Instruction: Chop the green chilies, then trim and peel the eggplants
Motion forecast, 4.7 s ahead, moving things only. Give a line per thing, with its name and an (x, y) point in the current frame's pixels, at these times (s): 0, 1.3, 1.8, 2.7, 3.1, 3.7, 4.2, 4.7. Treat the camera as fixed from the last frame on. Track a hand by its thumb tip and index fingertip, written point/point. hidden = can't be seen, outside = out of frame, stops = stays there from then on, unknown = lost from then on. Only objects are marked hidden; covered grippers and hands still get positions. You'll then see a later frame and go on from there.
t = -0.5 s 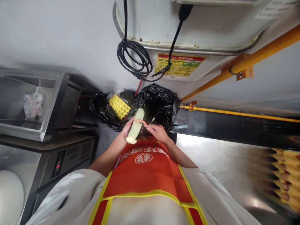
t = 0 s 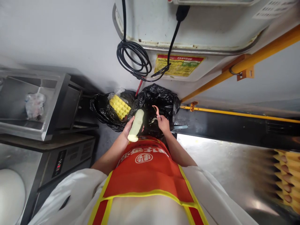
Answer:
eggplant: (137, 126) hidden (142, 128) (139, 119) (142, 125) (140, 125) (138, 126) (138, 118)
pink vegetable peeler: (157, 111) (143, 128) (155, 115) (147, 131) (151, 119) (155, 105) (158, 112) (146, 122)
right hand: (157, 117)/(156, 119) (147, 135)/(148, 139) (156, 121)/(155, 123) (152, 135)/(151, 137) (154, 124)/(153, 127) (158, 110)/(157, 112) (159, 113)/(160, 119) (148, 128)/(147, 130)

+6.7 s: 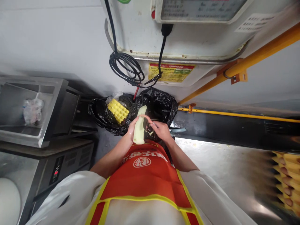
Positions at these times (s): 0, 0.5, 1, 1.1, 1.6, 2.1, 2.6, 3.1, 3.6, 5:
pink vegetable peeler: (148, 119) (160, 110) (145, 134) (145, 134) (147, 116) (153, 109) (159, 112) (146, 136) (148, 117) (145, 137)
left hand: (139, 117)/(148, 120) (134, 121)/(143, 124) (136, 114)/(143, 118) (136, 115)/(143, 118) (136, 121)/(144, 124) (136, 123)/(144, 125) (139, 119)/(146, 121) (136, 118)/(144, 121) (138, 123)/(146, 127) (136, 120)/(143, 123)
right hand: (151, 123)/(151, 126) (161, 113)/(162, 116) (148, 138)/(149, 139) (148, 137)/(149, 139) (150, 120)/(150, 124) (151, 113)/(153, 118) (154, 119)/(157, 121) (149, 139)/(149, 141) (150, 121)/(151, 125) (149, 140)/(149, 141)

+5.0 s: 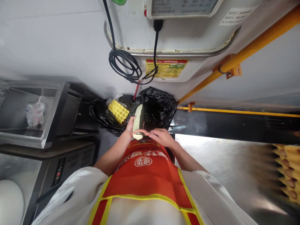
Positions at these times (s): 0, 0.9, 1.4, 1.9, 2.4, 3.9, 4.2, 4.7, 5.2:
eggplant: (139, 122) (140, 125) (138, 124) (137, 122) (138, 129) (135, 123) (137, 125) (136, 129) (138, 124)
pink vegetable peeler: (145, 133) (148, 107) (157, 111) (143, 132) (151, 110) (140, 136) (143, 128) (153, 106) (150, 115)
left hand: (136, 117)/(142, 120) (138, 122)/(142, 124) (135, 119)/(143, 122) (135, 117)/(143, 120) (136, 124)/(143, 128) (131, 119)/(140, 121) (135, 121)/(143, 125) (133, 126)/(141, 128) (136, 121)/(142, 122)
right hand: (149, 135)/(149, 137) (146, 112)/(149, 117) (155, 117)/(157, 120) (146, 136)/(147, 138) (152, 113)/(154, 118) (143, 138)/(146, 141) (145, 132)/(149, 136) (152, 109)/(154, 116) (147, 123)/(149, 126)

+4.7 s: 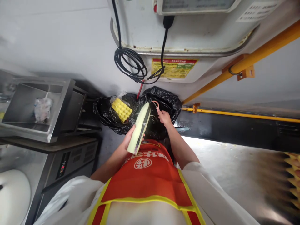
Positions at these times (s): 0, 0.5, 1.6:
eggplant: (139, 128) (141, 123) (135, 121)
pink vegetable peeler: (157, 106) (153, 115) (140, 133)
left hand: (136, 125)/(144, 128) (139, 120)/(145, 121) (133, 118)/(140, 120)
right hand: (156, 108)/(158, 116) (150, 123)/(152, 126) (144, 135)/(147, 140)

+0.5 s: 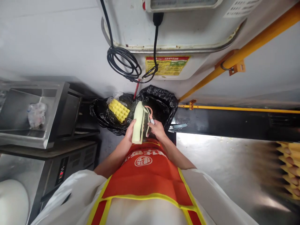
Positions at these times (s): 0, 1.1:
eggplant: (138, 123) (133, 121)
pink vegetable peeler: (150, 114) (138, 133)
left hand: (136, 120)/(142, 121) (130, 118)/(137, 120)
right hand: (148, 122)/(150, 125) (142, 135)/(145, 139)

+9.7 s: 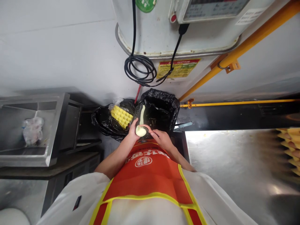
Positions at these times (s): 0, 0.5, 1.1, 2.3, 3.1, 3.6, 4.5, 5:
eggplant: (142, 123) (143, 126) (139, 122) (141, 132) (141, 118) (146, 130) (143, 119) hidden
pink vegetable peeler: (149, 128) (154, 112) (152, 127) (156, 115) (149, 132) (158, 118) (151, 134) (152, 129)
right hand: (151, 133)/(149, 134) (155, 116)/(155, 118) (155, 129)/(154, 132) (157, 117)/(157, 120) (152, 137)/(151, 138) (161, 122)/(159, 123) (156, 139)/(153, 141) (155, 135)/(153, 137)

